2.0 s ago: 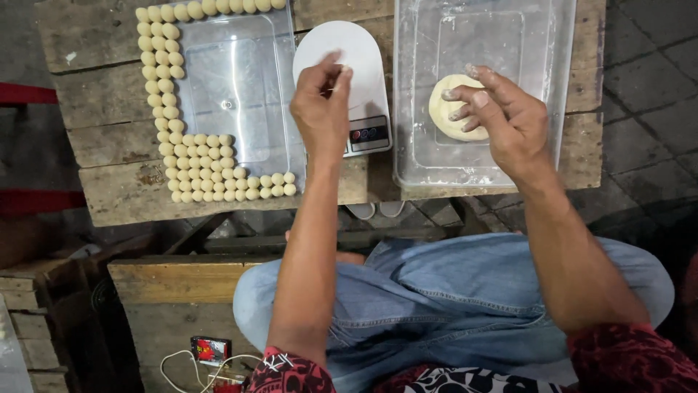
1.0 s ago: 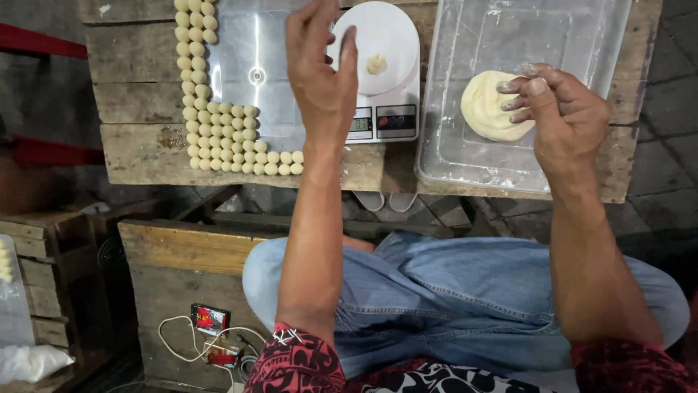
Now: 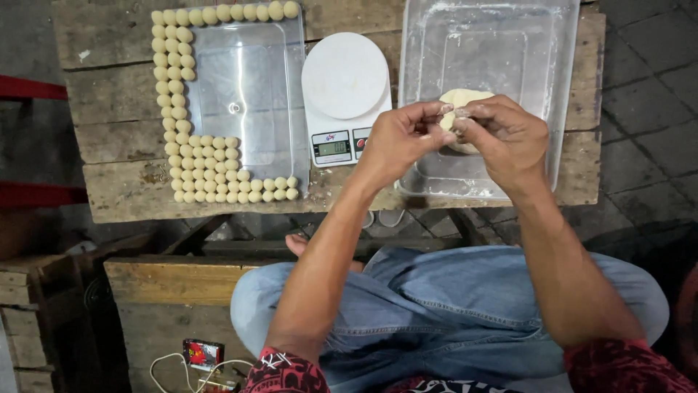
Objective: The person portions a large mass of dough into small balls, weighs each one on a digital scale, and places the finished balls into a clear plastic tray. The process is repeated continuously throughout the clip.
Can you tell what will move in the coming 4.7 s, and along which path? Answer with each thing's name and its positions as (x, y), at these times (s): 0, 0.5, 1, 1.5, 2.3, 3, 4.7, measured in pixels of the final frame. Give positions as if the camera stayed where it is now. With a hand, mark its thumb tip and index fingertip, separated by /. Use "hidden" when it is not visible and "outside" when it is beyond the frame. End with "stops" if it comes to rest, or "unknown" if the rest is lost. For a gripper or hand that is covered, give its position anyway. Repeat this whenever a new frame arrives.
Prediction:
small dough ball: (448, 118) (459, 109) (466, 128) (460, 119) (439, 145) hidden hidden
left hand: (454, 135)/(449, 105) (452, 119)/(449, 97) (454, 122)/(456, 124) (454, 119)/(452, 117) (438, 108)/(457, 95) (459, 163)/(482, 156) (409, 103)/(452, 80)
right hand: (464, 120)/(465, 110) (467, 117)/(474, 108) (470, 127)/(477, 115) (463, 114)/(460, 115) (424, 146)/(441, 127) (466, 160)/(471, 96) (404, 198)/(401, 143)

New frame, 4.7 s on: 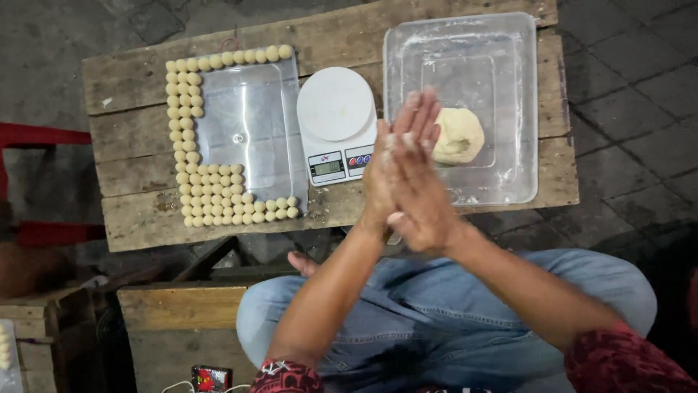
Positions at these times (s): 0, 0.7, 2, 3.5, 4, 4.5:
left hand: (393, 122)/(428, 101) (399, 144)/(421, 117) (246, 185)/(243, 169) (411, 195)/(411, 165) (439, 216)/(452, 197) (442, 217)/(455, 195)
right hand: (393, 205)/(386, 155) (390, 188)/(404, 115) (471, 121)/(439, 115) (483, 130)/(499, 126) (463, 152)/(467, 131) (470, 144)/(477, 132)

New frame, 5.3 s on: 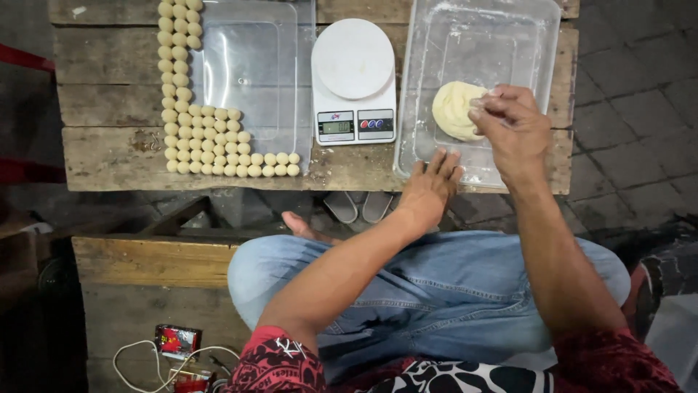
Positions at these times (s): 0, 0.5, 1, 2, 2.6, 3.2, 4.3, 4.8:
small dough ball: (481, 106) (423, 15) (359, 80) stops
left hand: (438, 202)/(461, 168) (451, 184)/(460, 170) (451, 184)/(462, 169) (439, 201)/(460, 171) (444, 189)/(459, 169) (452, 186)/(463, 165) (449, 186)/(461, 169) (423, 126)/(417, 120)
right hand: (471, 113)/(477, 102) (451, 26)/(448, 15) (426, 66)/(425, 48) (487, 112)/(494, 102) (435, 103)/(445, 91) (363, 98)/(365, 67) (368, 64)/(367, 51) (456, 118)/(457, 106)

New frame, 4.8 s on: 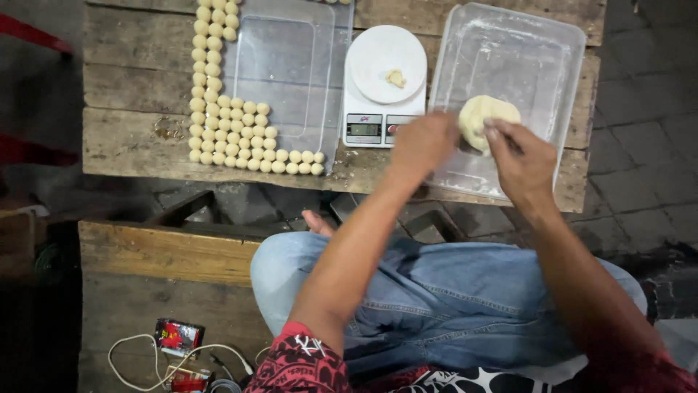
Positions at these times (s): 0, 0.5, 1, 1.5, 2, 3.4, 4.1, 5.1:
small dough ball: (396, 77) (413, 83) (502, 114) (505, 119) (512, 117) (504, 117) (502, 126) hidden
left hand: (449, 137)/(442, 131) (401, 91)/(399, 75) (479, 118)/(474, 109) (485, 121)/(478, 113) (490, 122)/(481, 117) (490, 118)/(477, 107) (487, 114)/(480, 128) (500, 149)/(513, 146)
right hand: (488, 130)/(489, 119) (480, 139)/(478, 132) (485, 131)/(496, 113) (492, 132)/(495, 121) (490, 129)/(498, 120) (489, 131)/(500, 114) (487, 131)/(495, 123) (519, 151)/(525, 97)

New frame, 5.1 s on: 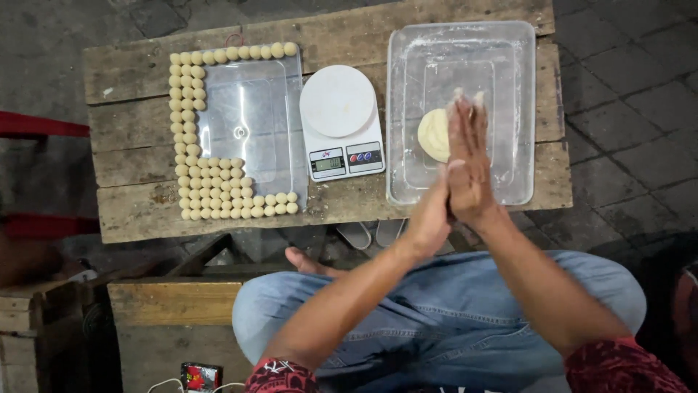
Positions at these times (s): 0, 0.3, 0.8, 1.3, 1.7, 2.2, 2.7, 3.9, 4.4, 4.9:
small dough ball: hidden hidden hidden hidden hidden (415, 176) (420, 178) (231, 163) (241, 170) (246, 172)
left hand: (436, 168)/(457, 159) (430, 183)/(431, 157) (432, 164)/(453, 156) (411, 150)/(432, 130) (424, 180)/(420, 141) (408, 137)/(430, 133) (437, 166)/(436, 168) (233, 167)/(231, 153) (245, 173)/(237, 166) (240, 176)/(241, 167)
right hand: (447, 170)/(441, 118) (415, 203)/(407, 146) (431, 192)/(429, 137) (397, 217)/(399, 159) (417, 171)/(422, 125) (452, 170)/(440, 117) (445, 150)/(443, 105) (457, 134)/(445, 116) stops

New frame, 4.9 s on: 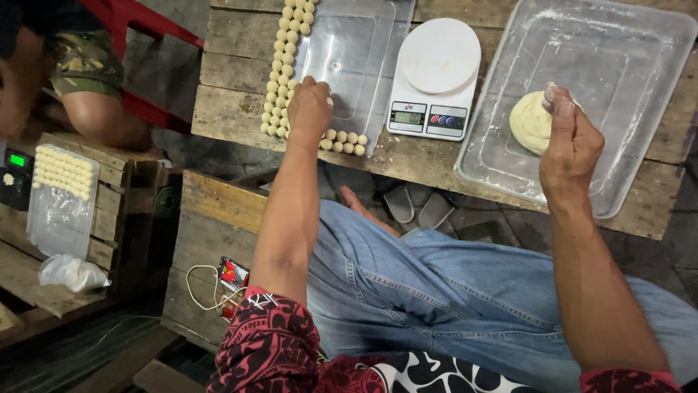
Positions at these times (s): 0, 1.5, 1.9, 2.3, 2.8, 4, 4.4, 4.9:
small dough piece: hidden hidden hidden hidden hidden (588, 109) (553, 101) (498, 98)
left hand: (322, 104)/(326, 96) (328, 99)/(328, 103) (389, 105)/(384, 86) (484, 191)/(491, 191) (495, 185)/(497, 181) (480, 184)/(502, 179) (507, 174)/(511, 155) (491, 107)/(492, 93)
right hand: (565, 104)/(553, 90) (553, 104)/(550, 93) (568, 103)/(569, 96) (586, 120)/(595, 114) (549, 140)/(577, 118) (580, 108)/(593, 104) (569, 107)/(576, 93) (564, 107)/(543, 86)

